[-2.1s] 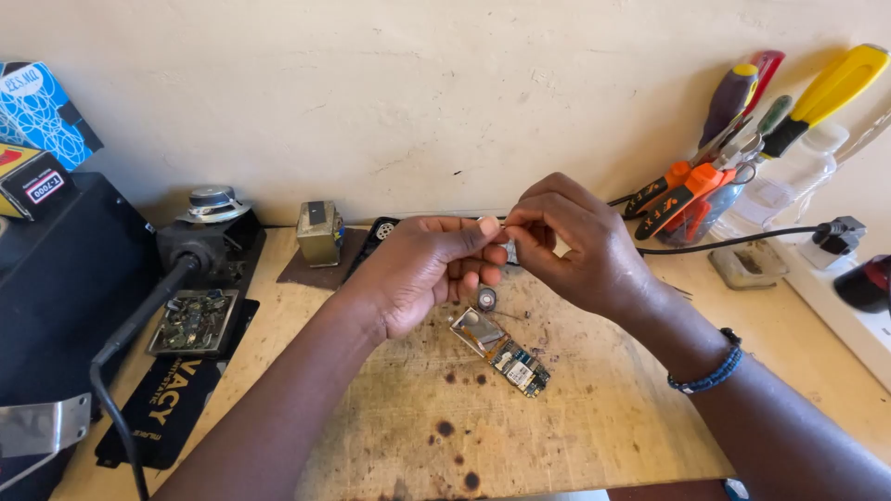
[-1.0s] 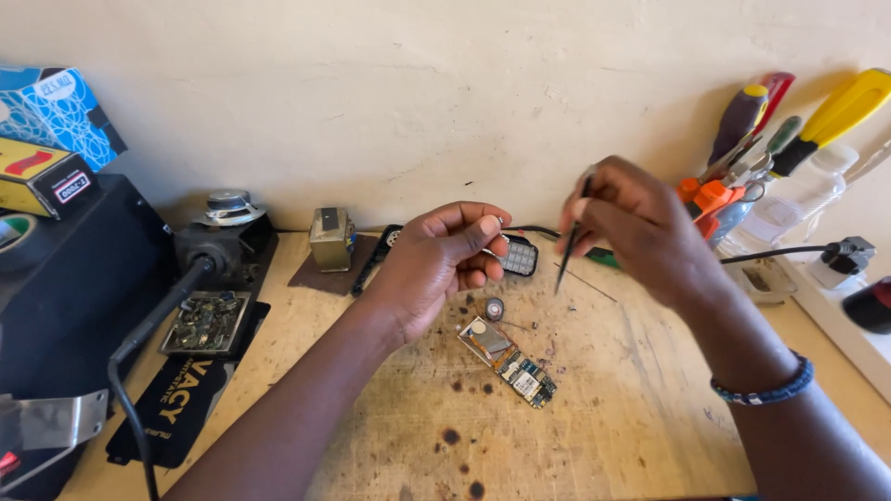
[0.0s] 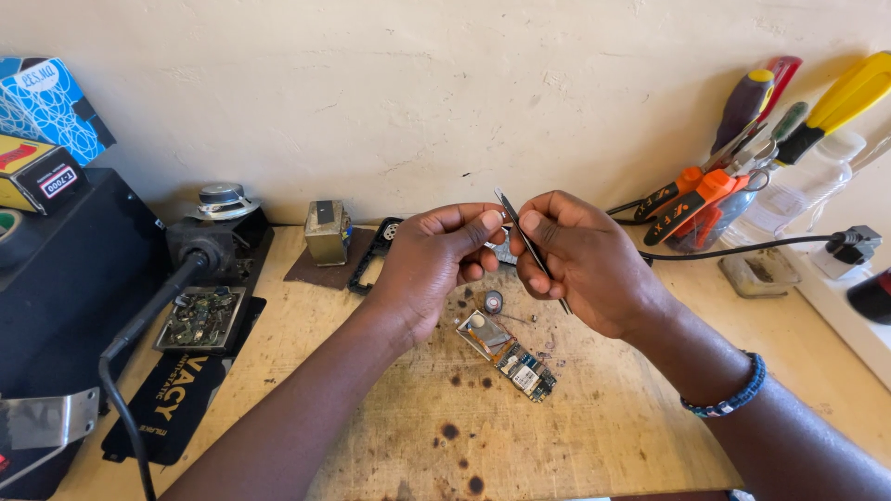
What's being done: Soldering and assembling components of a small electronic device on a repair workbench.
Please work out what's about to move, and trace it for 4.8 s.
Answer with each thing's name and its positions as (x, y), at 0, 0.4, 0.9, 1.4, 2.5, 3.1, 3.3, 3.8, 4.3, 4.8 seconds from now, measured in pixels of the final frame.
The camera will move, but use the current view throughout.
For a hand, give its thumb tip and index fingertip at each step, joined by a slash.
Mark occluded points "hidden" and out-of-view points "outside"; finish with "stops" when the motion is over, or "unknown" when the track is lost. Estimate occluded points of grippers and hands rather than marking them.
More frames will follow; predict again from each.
black tweezers: (533, 252) (534, 251) (533, 251) (531, 247) (534, 248) (523, 220) (520, 220) (539, 248) (537, 248) (543, 216)

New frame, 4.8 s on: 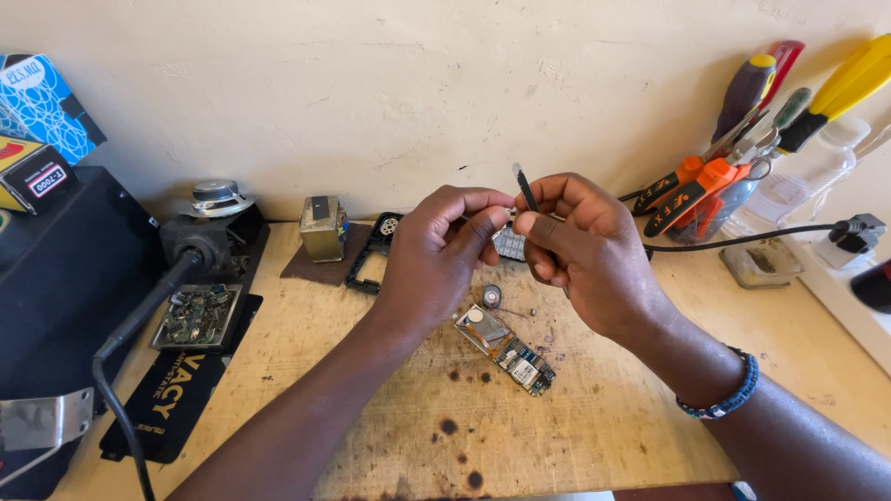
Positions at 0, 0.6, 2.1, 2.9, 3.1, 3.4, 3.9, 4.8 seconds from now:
black tweezers: (533, 207) (539, 198) (534, 226) (532, 244) (531, 244) (525, 229) (526, 228) hidden
left hand: (499, 214)/(508, 199) (511, 216)/(514, 203) (490, 208)/(501, 200) (489, 210)/(498, 205) (488, 210)/(497, 206) (497, 213)/(503, 212) (499, 214)/(505, 214) (501, 233)/(509, 232)
right hand: (526, 219)/(521, 206) (526, 212)/(522, 199) (527, 212)/(517, 202) (517, 223)/(516, 212) (515, 225)/(515, 214) (519, 224)/(518, 214) (521, 225)/(523, 215) (605, 243)/(606, 252)

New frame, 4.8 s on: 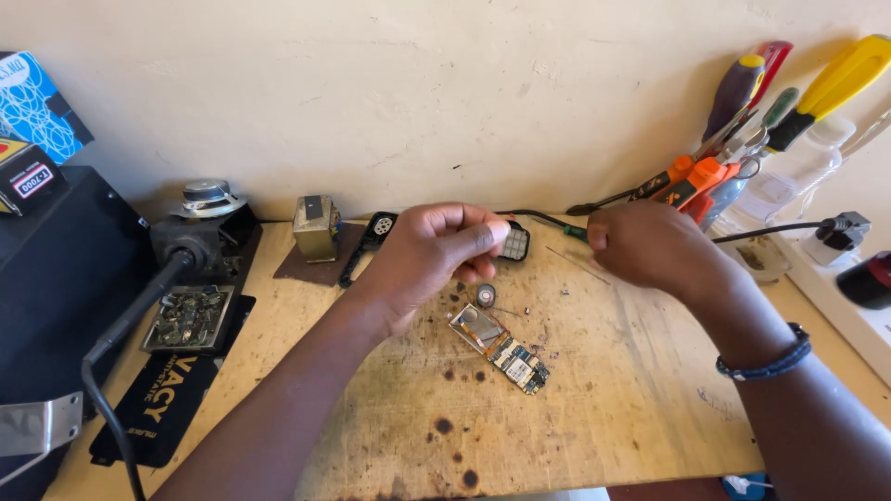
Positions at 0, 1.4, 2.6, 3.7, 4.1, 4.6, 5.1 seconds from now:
phone circuit board with attached screen: (498, 349) (512, 358) (485, 254) (456, 209) (460, 204) (475, 211) (479, 218)
tiny component with wire leads: (508, 227) hidden hidden (495, 197) (494, 212) (493, 212) (499, 221)
left hand: (497, 231)/(505, 230) (534, 391)/(529, 349) (508, 297)/(506, 223) (475, 214)/(476, 196) (474, 212)/(473, 185) (491, 220)/(483, 195) (496, 223)/(491, 197)
right hand: (600, 241)/(601, 250) (523, 237)/(524, 229) (536, 243)/(535, 234) (500, 194)/(508, 179) (501, 204)/(507, 192) (500, 212)/(502, 202) (501, 225)/(505, 212)

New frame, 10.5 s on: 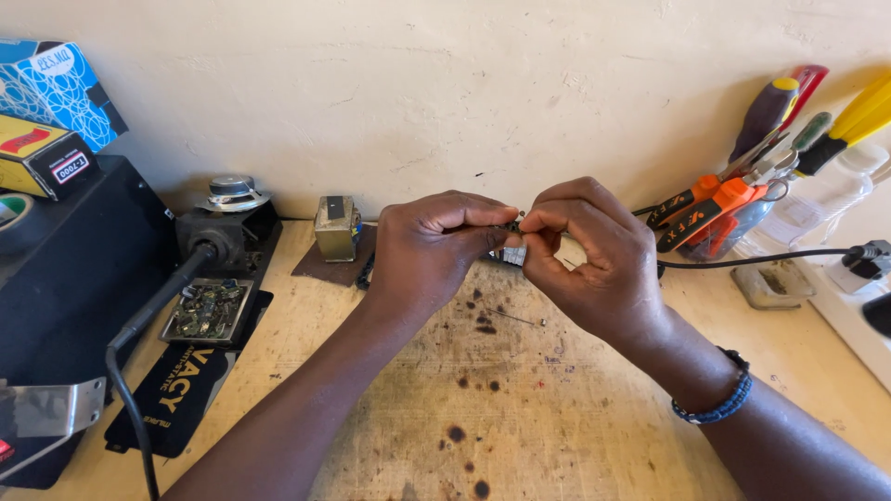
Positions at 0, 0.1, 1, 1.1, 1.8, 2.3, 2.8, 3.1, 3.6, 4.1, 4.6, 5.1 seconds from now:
phone circuit board with attached screen: (504, 227) (505, 227) (502, 208) (501, 210) (496, 251) (503, 230) (522, 225) (524, 235) (523, 257) (525, 261) (526, 262) (527, 253)
left hand: (514, 233)/(513, 212) (513, 233)/(514, 215) (505, 226)/(516, 217) (501, 228)/(512, 217) (501, 258)/(504, 240) (493, 234)/(494, 187) (492, 213)/(497, 207) (493, 213)/(500, 210) (495, 228)/(505, 218) stops
right hand: (524, 224)/(523, 228) (531, 223)/(523, 230) (537, 209)/(523, 195) (534, 208)/(517, 198) (506, 283)/(499, 205) (496, 260)/(502, 217) (503, 228)/(520, 202) (525, 200)/(508, 197) (533, 233)/(520, 212) (538, 243)/(524, 218) (540, 244)/(522, 220) (535, 222)/(527, 210)

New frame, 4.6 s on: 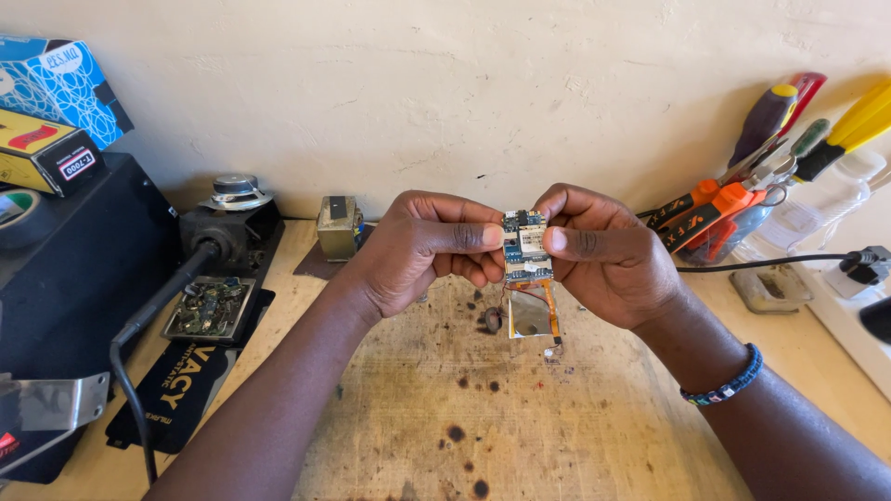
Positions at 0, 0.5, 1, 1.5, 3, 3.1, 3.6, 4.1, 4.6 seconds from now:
phone circuit board with attached screen: (528, 264) (528, 256) (536, 255) (542, 273) (465, 243) (445, 229) (425, 218) (441, 227) (375, 246)
black corded soldering iron: (170, 289) (170, 289) (170, 289) (170, 289) (170, 289) (170, 289) (170, 289) (196, 216) (242, 82)
left hand: (500, 238)/(511, 228) (501, 234)/(510, 222) (510, 252)/(505, 202) (530, 265)/(529, 233) (491, 221)/(485, 199) (477, 208)/(472, 184) (450, 182)/(443, 164) (455, 200)/(460, 183) (379, 195)/(365, 171)
right hand: (542, 247)/(524, 224) (537, 225)/(529, 213) (534, 223)/(517, 220) (525, 245)/(509, 245) (537, 215)/(529, 208) (548, 210)/(541, 195) (503, 196)/(487, 190) (153, 322)/(127, 315) (195, 92)/(154, 48)

